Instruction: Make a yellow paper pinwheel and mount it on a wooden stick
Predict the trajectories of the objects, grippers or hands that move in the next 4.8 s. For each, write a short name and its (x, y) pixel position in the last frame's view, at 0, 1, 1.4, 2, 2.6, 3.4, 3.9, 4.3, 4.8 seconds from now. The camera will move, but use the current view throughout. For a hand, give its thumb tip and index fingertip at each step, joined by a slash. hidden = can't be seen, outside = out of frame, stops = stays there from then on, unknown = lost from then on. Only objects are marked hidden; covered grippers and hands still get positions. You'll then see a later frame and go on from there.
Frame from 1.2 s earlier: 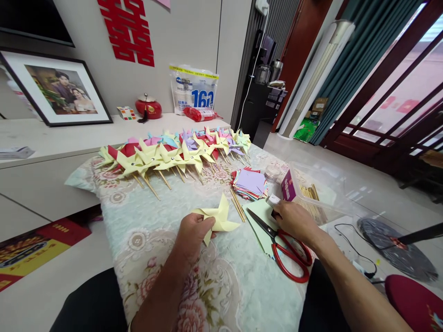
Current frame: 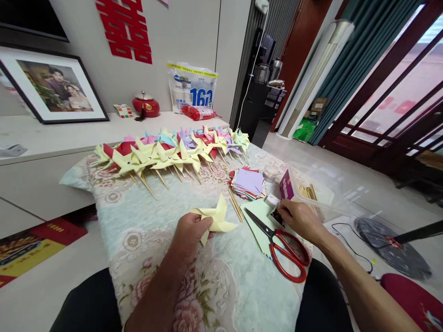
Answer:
yellow paper pinwheel: (215, 219) (205, 211) (206, 210) (199, 208) (197, 207) (205, 208) (213, 210) (218, 209) (218, 209)
small metal thumbtack: hidden hidden (230, 213) (224, 211) (219, 210) (228, 210) hidden hidden hidden
left hand: (215, 220)/(215, 221) (204, 212)/(206, 211) (203, 212)/(205, 209) (199, 209)/(199, 208) (196, 209)/(199, 207) (203, 212)/(205, 207) (212, 216)/(210, 215) (217, 216)/(216, 216) (219, 216)/(216, 217)
right hand: (283, 210)/(283, 217) (230, 218)/(233, 221) (229, 214)/(231, 218) (267, 210)/(265, 214) (227, 212)/(222, 213) (228, 208)/(232, 214) (222, 217)/(222, 223) stops

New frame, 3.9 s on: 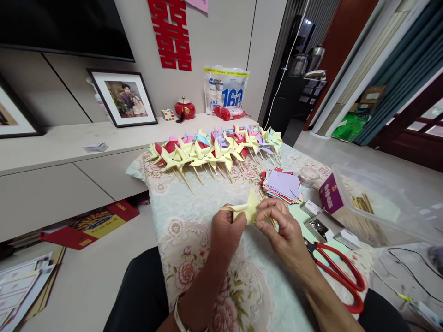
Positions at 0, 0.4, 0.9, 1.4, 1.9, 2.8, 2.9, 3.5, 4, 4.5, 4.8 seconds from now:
yellow paper pinwheel: (248, 210) (253, 210) (253, 210) (253, 210) (254, 210) (259, 212) stops
left hand: (245, 215)/(244, 215) (252, 216)/(250, 216) (253, 217)/(250, 218) (256, 218)/(252, 219) (256, 219)/(253, 218) (256, 219)/(254, 218) (256, 219)/(253, 218) (256, 219)/(253, 217) (255, 220)/(251, 221) (256, 222)/(252, 223) (258, 223)/(254, 223)
right hand: (259, 218)/(258, 225) (255, 217)/(255, 224) (256, 215)/(256, 223) (257, 216)/(257, 223) (257, 216)/(257, 222) (258, 215)/(270, 187) (257, 216)/(269, 189) (257, 216)/(267, 190) (257, 217)/(265, 191) stops

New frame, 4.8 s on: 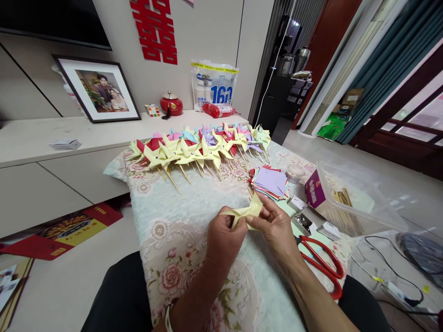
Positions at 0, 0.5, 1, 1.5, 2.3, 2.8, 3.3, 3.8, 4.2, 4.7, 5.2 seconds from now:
yellow paper pinwheel: (248, 212) (247, 213) (249, 213) (240, 212) (233, 209) (236, 209) (234, 207) (224, 203) (236, 207) (254, 219) (238, 255)
wooden stick: hidden hidden hidden hidden hidden hidden (352, 159) (239, 227) (222, 242) (227, 230) (232, 216)
left hand: (245, 221)/(241, 221) (250, 219)/(245, 216) (251, 218)/(249, 213) (242, 212)/(240, 208) (235, 208)/(236, 207) (237, 209)/(237, 206) (235, 207)/(234, 204) (225, 203)/(225, 202) (236, 210)/(233, 204) (250, 226)/(246, 226) (221, 208)/(237, 227)
right hand: (245, 217)/(251, 192) (245, 216)/(246, 196) (247, 216)/(246, 199) (336, 172)/(335, 171) (305, 190)/(304, 192) (314, 202)/(312, 198) (308, 178)/(306, 178) (232, 230)/(237, 232) (251, 230)/(241, 217) (249, 228)/(251, 221) (243, 267)/(242, 257)

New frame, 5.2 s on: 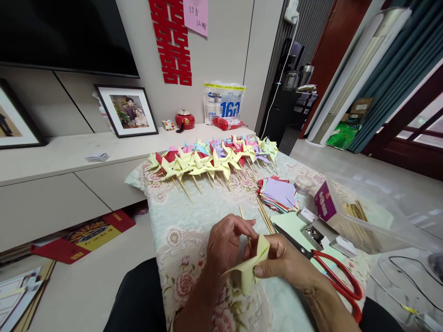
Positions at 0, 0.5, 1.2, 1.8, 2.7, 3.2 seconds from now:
yellow paper pinwheel: (250, 265) (247, 271) (258, 247) (262, 242) stops
wooden stick: (244, 226) (245, 233) (252, 226) (261, 231) stops
left hand: (234, 218)/(249, 236) (246, 219)/(242, 219) (255, 226)/(254, 224) (262, 234)/(264, 231) stops
right hand: (256, 277)/(254, 267) (249, 283)/(252, 279) (265, 239)/(263, 245) (268, 233)/(266, 238) stops

